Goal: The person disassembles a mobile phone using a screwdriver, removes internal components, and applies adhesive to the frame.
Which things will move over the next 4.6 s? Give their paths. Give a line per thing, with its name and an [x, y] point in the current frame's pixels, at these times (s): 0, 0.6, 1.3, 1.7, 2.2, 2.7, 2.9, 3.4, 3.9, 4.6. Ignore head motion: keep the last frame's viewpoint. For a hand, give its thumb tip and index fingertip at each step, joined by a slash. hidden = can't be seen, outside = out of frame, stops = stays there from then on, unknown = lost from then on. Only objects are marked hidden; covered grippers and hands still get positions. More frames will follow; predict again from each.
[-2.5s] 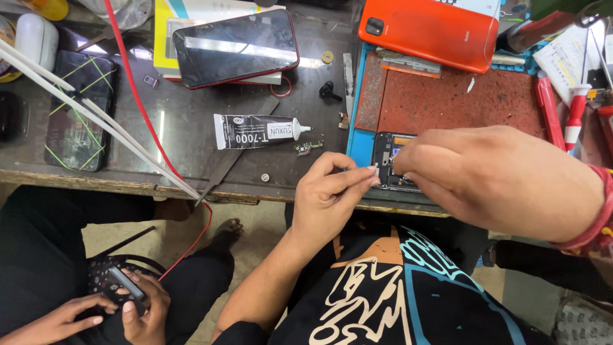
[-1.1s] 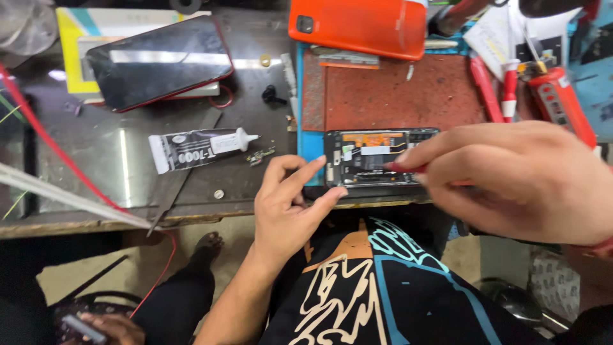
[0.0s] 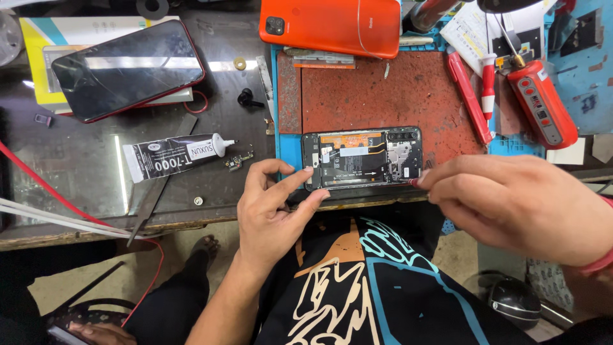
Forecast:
red precision screwdriver: [418, 182] [414, 182] [507, 71] [494, 88] [489, 91] [399, 169] [371, 177] [362, 187] [352, 197] [463, 151]
left hand: [323, 195]/[306, 167] [322, 195]/[305, 167] [321, 199]/[306, 173] [323, 200]/[306, 173] [322, 199]/[306, 174] [315, 199]/[306, 177] [316, 205]/[308, 184] [313, 203]/[307, 188] [315, 203]/[309, 188] [326, 194]/[311, 171]
right hand: [444, 209]/[440, 192] [441, 212]/[425, 185] [491, 69]/[523, 49] [480, 88]/[508, 71] [475, 93]/[501, 80] [406, 174]/[426, 156] [375, 182]/[389, 167] [363, 195]/[385, 181] [354, 207]/[374, 200] [470, 156]/[495, 145]

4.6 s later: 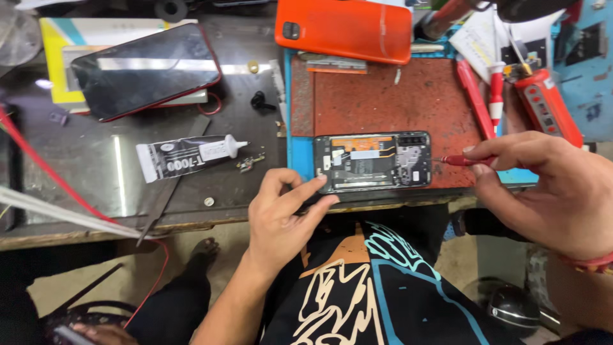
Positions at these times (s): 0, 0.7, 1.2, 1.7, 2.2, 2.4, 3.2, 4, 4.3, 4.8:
red precision screwdriver: [471, 160] [462, 173] [451, 176] [465, 178] [465, 176] [462, 178] [436, 80] [387, 170] [374, 175] [365, 189]
left hand: [333, 200]/[319, 177] [329, 199]/[317, 176] [330, 199]/[317, 176] [329, 201]/[316, 177] [329, 200]/[315, 177] [328, 199]/[314, 177] [326, 204]/[314, 185] [319, 201]/[309, 178] [313, 200]/[309, 184] [314, 199]/[313, 185]
right hand: [479, 165]/[504, 155] [470, 183]/[491, 175] [472, 203]/[486, 195] [460, 195]/[474, 171] [467, 194]/[461, 162] [466, 194]/[456, 172] [424, 84]/[452, 73] [391, 175]/[415, 151] [379, 180]/[399, 157] [370, 197]/[395, 179]

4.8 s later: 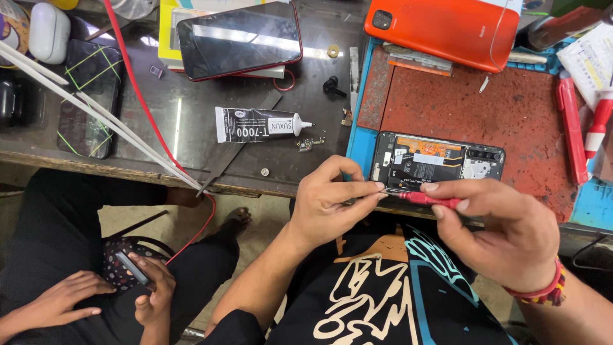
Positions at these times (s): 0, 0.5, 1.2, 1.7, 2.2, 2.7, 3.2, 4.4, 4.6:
red precision screwdriver: [436, 199] [433, 205] [418, 158] [418, 156] [426, 152] [426, 152] [428, 149] [422, 149] [422, 149]
right hand: [438, 209]/[474, 196] [436, 216]/[460, 215] [422, 165]/[443, 155] [423, 159]/[450, 146] [428, 159]/[451, 141] [428, 159]/[454, 141] [434, 152]/[467, 140] [427, 156]/[452, 139] [430, 157]/[455, 143]

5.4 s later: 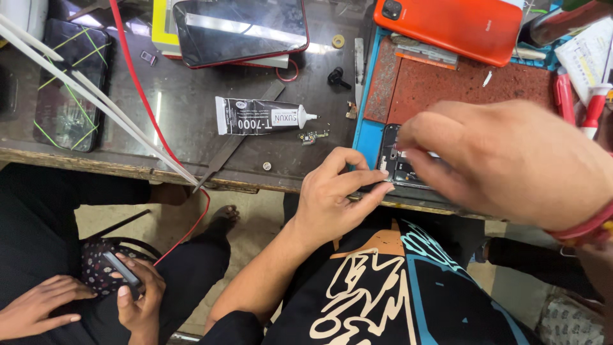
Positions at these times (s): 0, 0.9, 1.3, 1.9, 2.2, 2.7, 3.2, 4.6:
red precision screwdriver: hidden [563, 73] [555, 86] [561, 126] [460, 208] [456, 212] stops
left hand: [387, 188]/[384, 172] [389, 192]/[386, 178] [387, 193]/[384, 179] [387, 193]/[385, 178] [389, 201]/[389, 179] [388, 201]/[394, 187] stops
right hand: [416, 166]/[410, 141] [532, 71]/[586, 47] [536, 83]/[574, 74] [543, 123]/[595, 109] [451, 218]/[491, 208] [445, 222]/[485, 216] [447, 220]/[487, 214] [447, 221]/[487, 212]

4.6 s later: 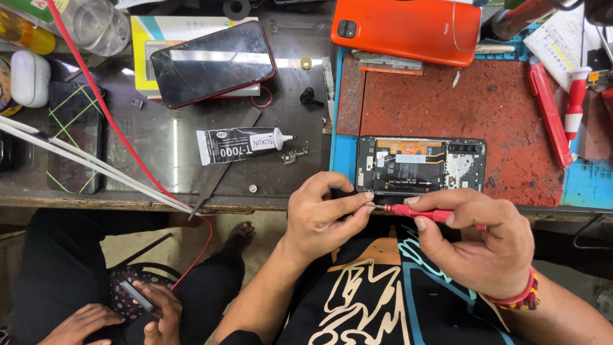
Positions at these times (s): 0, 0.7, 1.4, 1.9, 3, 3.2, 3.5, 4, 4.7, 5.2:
red precision screwdriver: [428, 215] [596, 190] [547, 173] [546, 182] [520, 178] [514, 170] [527, 167] [520, 189] [514, 186] [532, 173]
right hand: [424, 222]/[457, 210] [588, 195]/outside [549, 186]/[578, 176] [544, 188]/[577, 174] [522, 184]/[555, 176] [518, 180]/[554, 170] [533, 175]/[566, 167] [530, 203]/[564, 187] [520, 199]/[545, 199] [535, 180]/[566, 184]

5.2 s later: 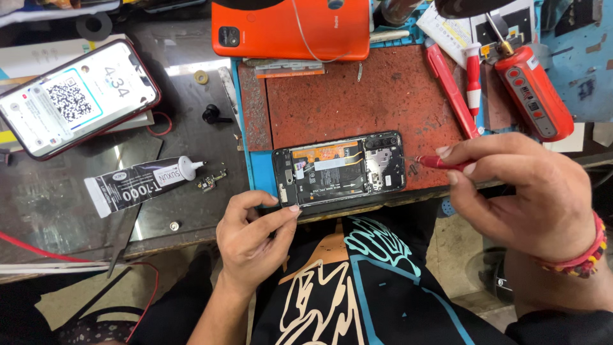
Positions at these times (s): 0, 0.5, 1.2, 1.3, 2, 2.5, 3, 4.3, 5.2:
red precision screwdriver: [445, 164] [444, 146] [336, 173] [321, 179] [312, 206] [270, 221] hidden [478, 167] [454, 192]
opened black phone with exposed internals: [339, 170] [339, 170] [339, 170] [339, 170] [339, 170] [339, 170] [339, 170] [339, 161] [315, 162]
left hand: [292, 215]/[292, 207] [290, 216]/[291, 208] [286, 215]/[241, 188] [285, 214]/[238, 185] [285, 212]/[242, 180] [284, 214]/[241, 184] [282, 214]/[241, 184] [352, 207]/[335, 141] [331, 187]/[310, 172]
right hand: [450, 170]/[477, 172] [452, 154]/[480, 142] [349, 185]/[367, 185] [337, 191]/[354, 190] [329, 218]/[334, 219] [308, 248]/[292, 233] [288, 256]/[275, 225] [466, 175]/[465, 136] [420, 188]/[432, 159]

